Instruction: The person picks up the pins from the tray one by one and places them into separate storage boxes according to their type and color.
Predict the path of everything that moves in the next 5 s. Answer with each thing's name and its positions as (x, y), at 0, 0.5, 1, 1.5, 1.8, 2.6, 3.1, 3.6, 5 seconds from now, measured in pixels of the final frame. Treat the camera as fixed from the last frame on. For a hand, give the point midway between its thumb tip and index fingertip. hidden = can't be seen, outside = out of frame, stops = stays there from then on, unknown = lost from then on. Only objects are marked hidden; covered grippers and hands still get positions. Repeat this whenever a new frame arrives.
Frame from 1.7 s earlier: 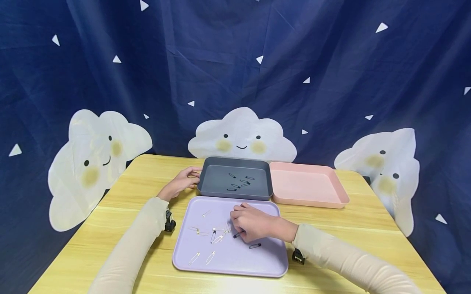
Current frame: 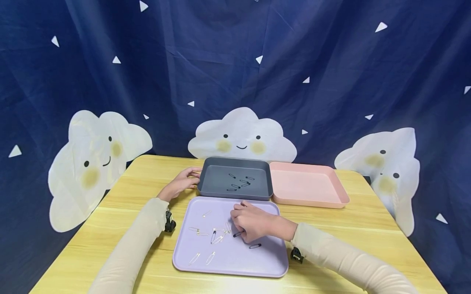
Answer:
black safety pin: (238, 234) (239, 228) (239, 206) (238, 187) (234, 186) (225, 185) (220, 184) stops
right hand: (245, 236) (246, 228) (245, 200) (244, 183) (239, 180) (229, 181) (218, 176) (219, 178) (215, 226)

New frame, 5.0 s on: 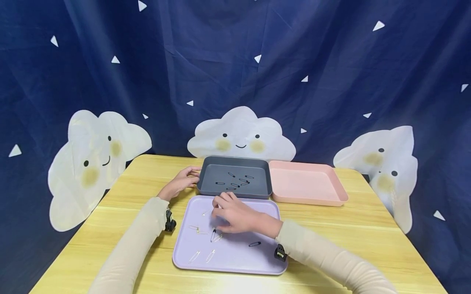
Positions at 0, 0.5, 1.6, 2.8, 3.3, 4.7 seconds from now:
black safety pin: (213, 235) (213, 235) (213, 236) (212, 236) (212, 235) (223, 216)
right hand: (215, 225) (214, 231) (216, 234) (217, 234) (217, 234) (223, 217)

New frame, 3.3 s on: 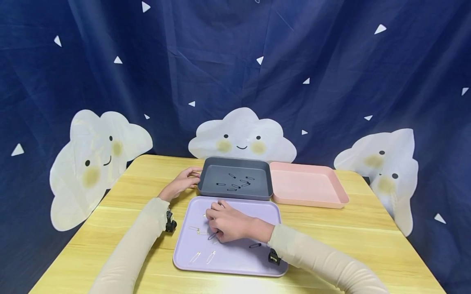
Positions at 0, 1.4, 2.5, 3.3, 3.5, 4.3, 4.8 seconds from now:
black safety pin: (213, 236) (224, 217) (237, 179) (249, 165) (250, 164) hidden hidden
right hand: (218, 235) (224, 218) (235, 176) (246, 163) (248, 164) (251, 168) (253, 171)

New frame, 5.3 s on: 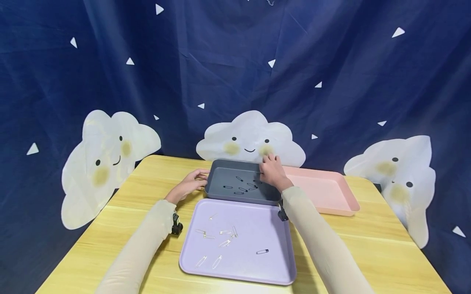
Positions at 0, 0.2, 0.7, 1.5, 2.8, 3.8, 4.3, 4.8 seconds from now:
right hand: (262, 175) (261, 173) (261, 174) (262, 173) (262, 236) (266, 253) stops

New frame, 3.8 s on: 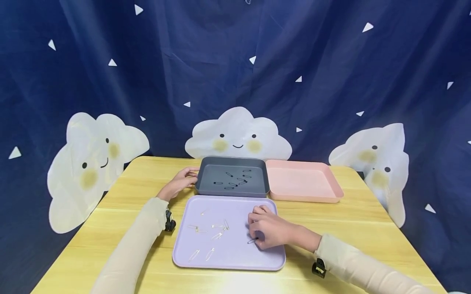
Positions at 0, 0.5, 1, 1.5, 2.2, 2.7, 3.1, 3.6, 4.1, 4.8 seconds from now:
black safety pin: (252, 240) (253, 240) (252, 240) (252, 240) (252, 240) (252, 237) (253, 229) (251, 210) (248, 188) (245, 173)
right hand: (256, 243) (255, 242) (255, 241) (255, 241) (256, 240) (256, 238) (254, 230) (252, 211) (248, 189) (242, 172)

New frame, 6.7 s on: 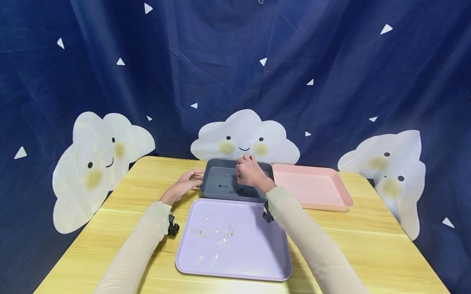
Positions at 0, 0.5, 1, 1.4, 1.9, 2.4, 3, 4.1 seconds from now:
right hand: (239, 178) (240, 180) (240, 180) (238, 181) (239, 180) (241, 179) (256, 179) (343, 178)

